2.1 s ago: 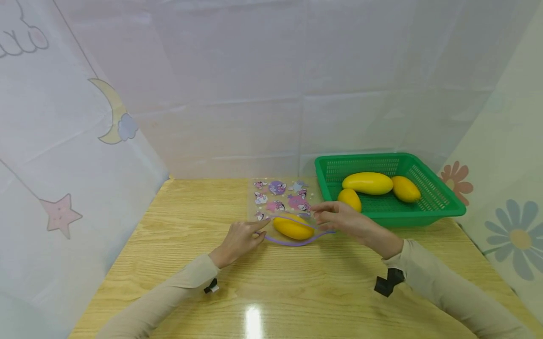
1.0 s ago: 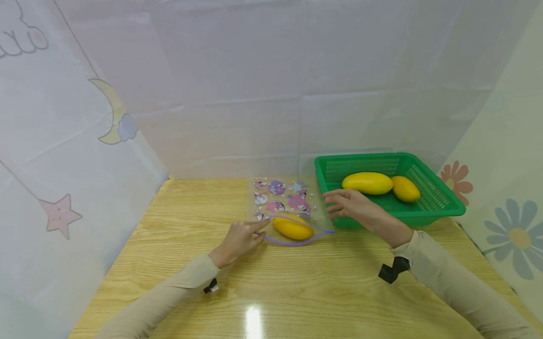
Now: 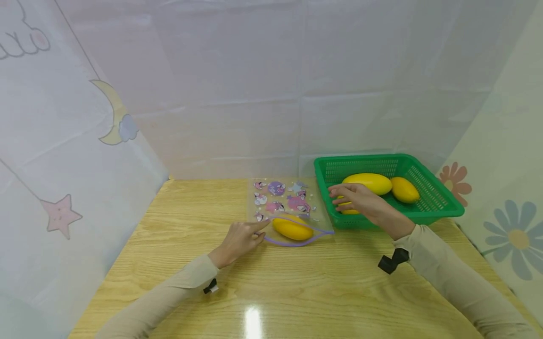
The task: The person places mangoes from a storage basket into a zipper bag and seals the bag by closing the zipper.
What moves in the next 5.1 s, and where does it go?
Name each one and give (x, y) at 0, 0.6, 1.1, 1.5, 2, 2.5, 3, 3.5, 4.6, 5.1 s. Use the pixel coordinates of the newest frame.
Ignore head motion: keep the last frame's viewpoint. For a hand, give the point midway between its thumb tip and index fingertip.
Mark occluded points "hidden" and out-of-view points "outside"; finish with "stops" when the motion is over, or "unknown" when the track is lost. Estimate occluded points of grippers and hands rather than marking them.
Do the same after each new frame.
right hand: (337, 190) (341, 187) (348, 184) (352, 183) (356, 182) (357, 185) stops

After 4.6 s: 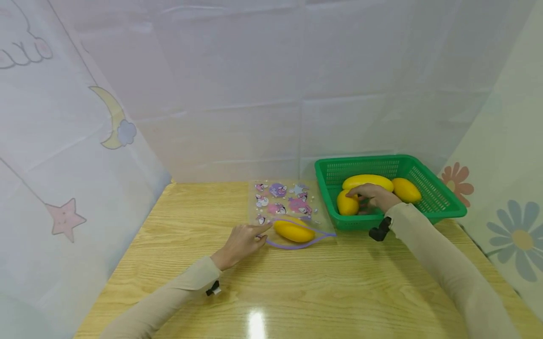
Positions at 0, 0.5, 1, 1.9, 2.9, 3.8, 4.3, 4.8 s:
plump yellow mango: (349, 202) (347, 199) (348, 196) (347, 193) (350, 189) stops
right hand: (359, 193) (359, 189) (355, 187) (357, 181) (361, 179) (363, 178) stops

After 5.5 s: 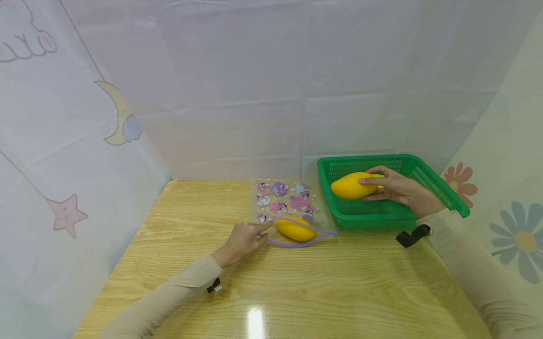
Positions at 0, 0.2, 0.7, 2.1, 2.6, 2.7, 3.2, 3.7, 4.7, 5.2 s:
plump yellow mango: (354, 186) (354, 187) (351, 192) (345, 201) (341, 205) (341, 206) (337, 210) (334, 214) (329, 225) (326, 231)
right hand: (369, 177) (367, 179) (364, 183) (360, 193) (357, 197) (356, 198) (352, 202) (351, 206) (345, 219) (341, 224)

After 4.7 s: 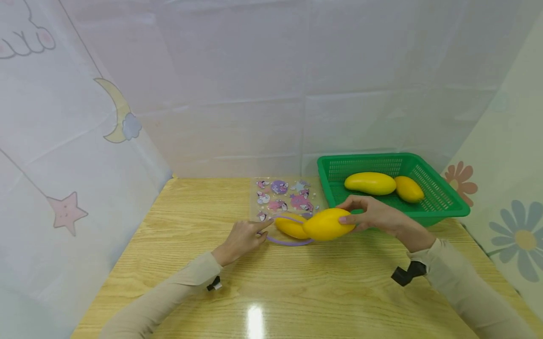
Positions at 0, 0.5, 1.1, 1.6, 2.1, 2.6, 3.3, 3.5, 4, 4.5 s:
plump yellow mango: (329, 224) (326, 230) (321, 233) (314, 235) (308, 236) (304, 237) (298, 236) (297, 235) stops
right hand: (345, 218) (341, 222) (337, 226) (330, 231) (323, 234) (320, 235) (312, 236) (311, 234) (306, 232) (308, 237)

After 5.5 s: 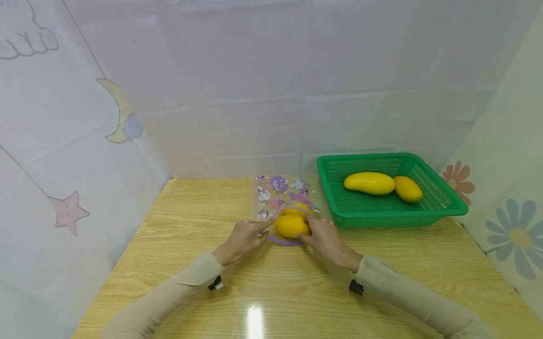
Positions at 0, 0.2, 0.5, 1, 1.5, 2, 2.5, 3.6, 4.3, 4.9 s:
right hand: (306, 230) (307, 232) (308, 233) (308, 232) (309, 232) (311, 231) (310, 230) (318, 219) (332, 207) (342, 189)

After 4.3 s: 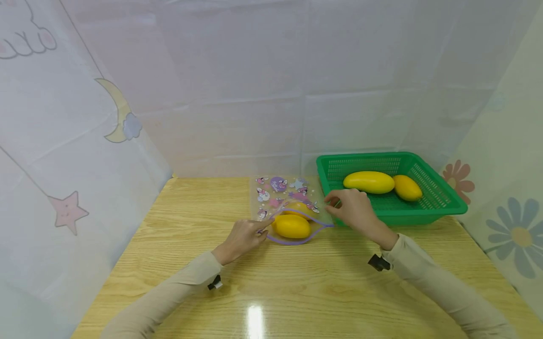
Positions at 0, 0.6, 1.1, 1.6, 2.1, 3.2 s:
right hand: (331, 206) (342, 189) (350, 178) (358, 174) (366, 171) (375, 167)

